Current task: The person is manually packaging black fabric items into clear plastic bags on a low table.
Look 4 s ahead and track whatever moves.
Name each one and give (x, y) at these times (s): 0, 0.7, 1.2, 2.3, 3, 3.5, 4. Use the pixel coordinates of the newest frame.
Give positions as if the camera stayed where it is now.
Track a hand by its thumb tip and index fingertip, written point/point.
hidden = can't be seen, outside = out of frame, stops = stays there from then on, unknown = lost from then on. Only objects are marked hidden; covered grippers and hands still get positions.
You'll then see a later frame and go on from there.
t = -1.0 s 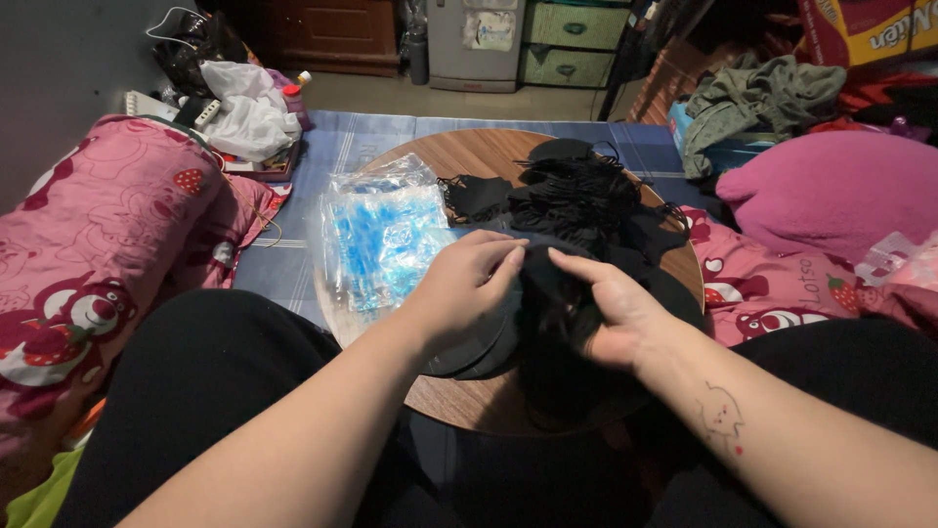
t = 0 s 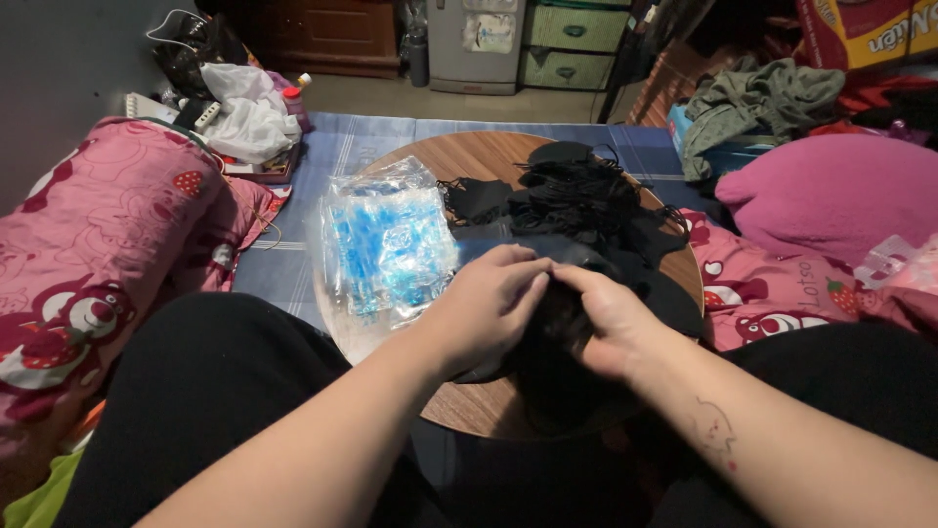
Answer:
clear plastic bag with blue print: (520, 271) (543, 267) (558, 274) (546, 295) (525, 242) (543, 236) (556, 263)
black fabric face mask: (560, 311) (563, 275) (566, 285) (525, 283) (516, 243) (535, 241) (556, 282)
left hand: (547, 283)/(556, 264) (603, 336)/(623, 310) (663, 393)/(667, 346) (512, 260)/(500, 264) (472, 218)/(467, 236) (500, 233)/(489, 230) (550, 285)/(536, 286)
right hand: (550, 270)/(540, 274) (556, 262)/(549, 263) (540, 263)/(539, 261) (512, 276)/(525, 275) (608, 194)/(564, 271) (583, 205)/(568, 235) (579, 212)/(579, 235)

